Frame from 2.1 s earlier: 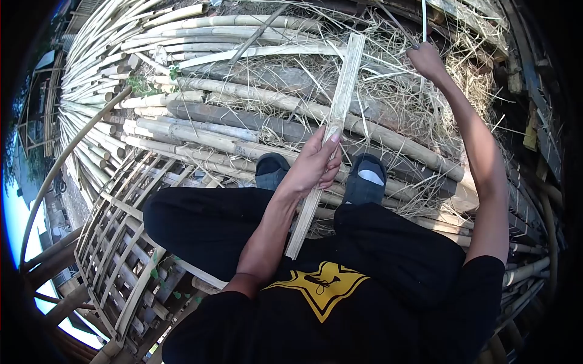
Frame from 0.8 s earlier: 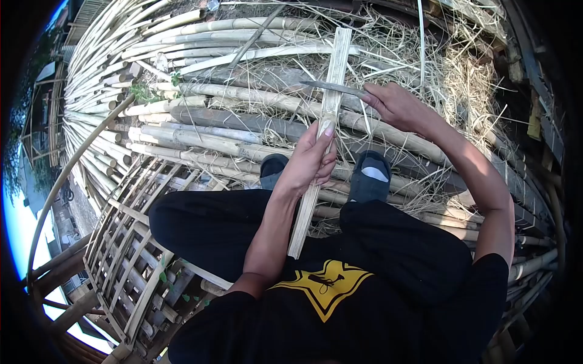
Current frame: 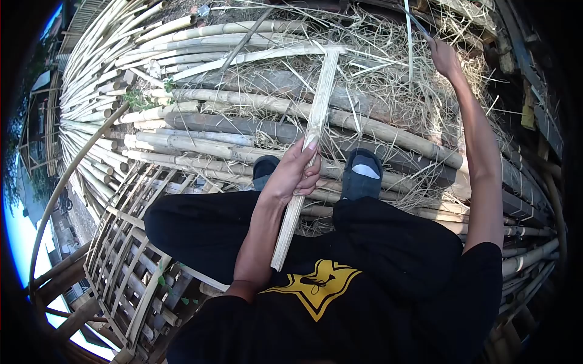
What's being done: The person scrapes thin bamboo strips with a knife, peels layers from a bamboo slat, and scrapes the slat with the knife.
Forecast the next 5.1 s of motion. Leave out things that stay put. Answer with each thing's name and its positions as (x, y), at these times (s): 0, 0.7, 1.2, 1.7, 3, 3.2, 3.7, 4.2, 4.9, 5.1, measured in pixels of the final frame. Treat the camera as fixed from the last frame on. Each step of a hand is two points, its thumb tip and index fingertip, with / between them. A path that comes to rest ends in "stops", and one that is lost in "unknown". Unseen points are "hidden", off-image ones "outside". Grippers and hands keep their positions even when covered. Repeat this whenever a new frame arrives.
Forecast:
metal knife: (424, 32) (335, 101) (432, 21) (325, 110) (342, 87) (355, 60) (349, 79) (341, 92) (330, 101) (343, 101)
left hand: (317, 142)/(321, 150) (313, 131)/(321, 137) (309, 131)/(323, 137) (315, 132)/(325, 138) (321, 129)/(324, 140) (317, 134)/(323, 145) (323, 136)/(328, 143) (326, 138)/(325, 144) (327, 144)/(327, 151) (325, 148)/(320, 153)
right hand: (428, 36)/(433, 51) (349, 107)/(362, 114) (434, 30)/(432, 39) (340, 117)/(353, 123) (352, 88)/(366, 88) (365, 64)/(379, 69) (361, 87)/(373, 95) (353, 94)/(366, 93) (346, 107)/(361, 110) (356, 103)/(369, 101)

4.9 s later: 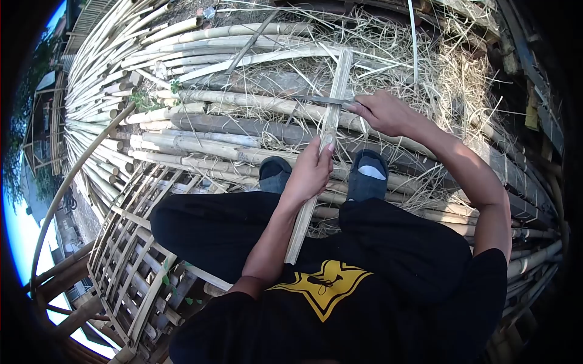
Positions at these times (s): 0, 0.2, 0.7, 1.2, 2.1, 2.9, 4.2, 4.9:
metal knife: (336, 102) (349, 102) (429, 31) (348, 102) (341, 106) (468, 28) (429, 36) (341, 105)
right hand: (353, 108)/(367, 111) (362, 104)/(375, 103) (435, 45)/(435, 51) (361, 103)/(371, 102) (357, 114)/(370, 119) (468, 40)/(467, 50) (434, 45)/(437, 65) (355, 106)/(366, 104)

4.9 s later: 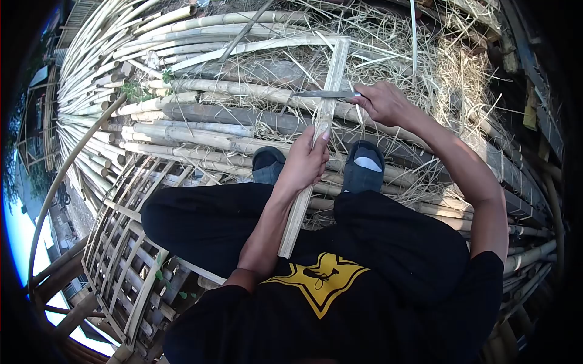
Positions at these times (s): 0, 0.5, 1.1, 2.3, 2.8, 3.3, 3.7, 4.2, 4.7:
flat bamboo slat: (320, 138) (306, 142) (318, 127) (322, 109) (321, 122) (324, 112) (325, 117) (322, 113) (317, 123)
metal knife: (338, 95) (458, 30) (350, 73) (349, 57) (413, 45) (339, 80) (417, 25) (337, 83) (438, 22)
left hand: (328, 132)/(328, 141) (315, 143)/(315, 151) (326, 129)/(328, 136) (334, 98)/(321, 116) (332, 122)/(323, 142) (330, 112)/(321, 122) (329, 121)/(322, 130) (333, 112)/(329, 130) (326, 125)/(323, 144)
right hand: (353, 96)/(364, 94) (459, 37)/(461, 47) (357, 82)/(375, 91) (364, 54)/(371, 56) (407, 51)/(411, 62) (356, 89)/(361, 90) (421, 43)/(425, 50) (352, 92)/(359, 91) (435, 40)/(437, 50)

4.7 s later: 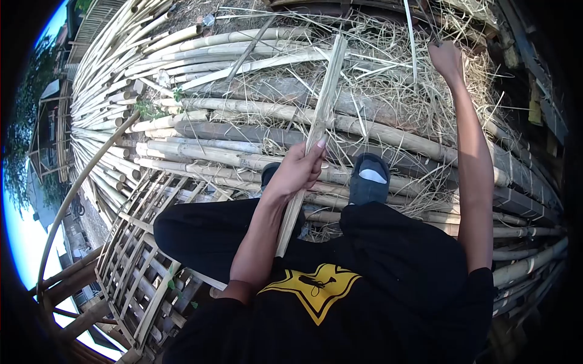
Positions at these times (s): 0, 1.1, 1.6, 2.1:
metal knife: (432, 25) (386, 62) (339, 107) (419, 55)
left hand: (324, 141)/(322, 160) (326, 129)/(332, 148) (325, 130)/(331, 152) (326, 125)/(324, 149)
right hand: (430, 45)/(434, 54) (390, 78)/(396, 84) (350, 117)/(357, 118) (395, 59)/(407, 70)

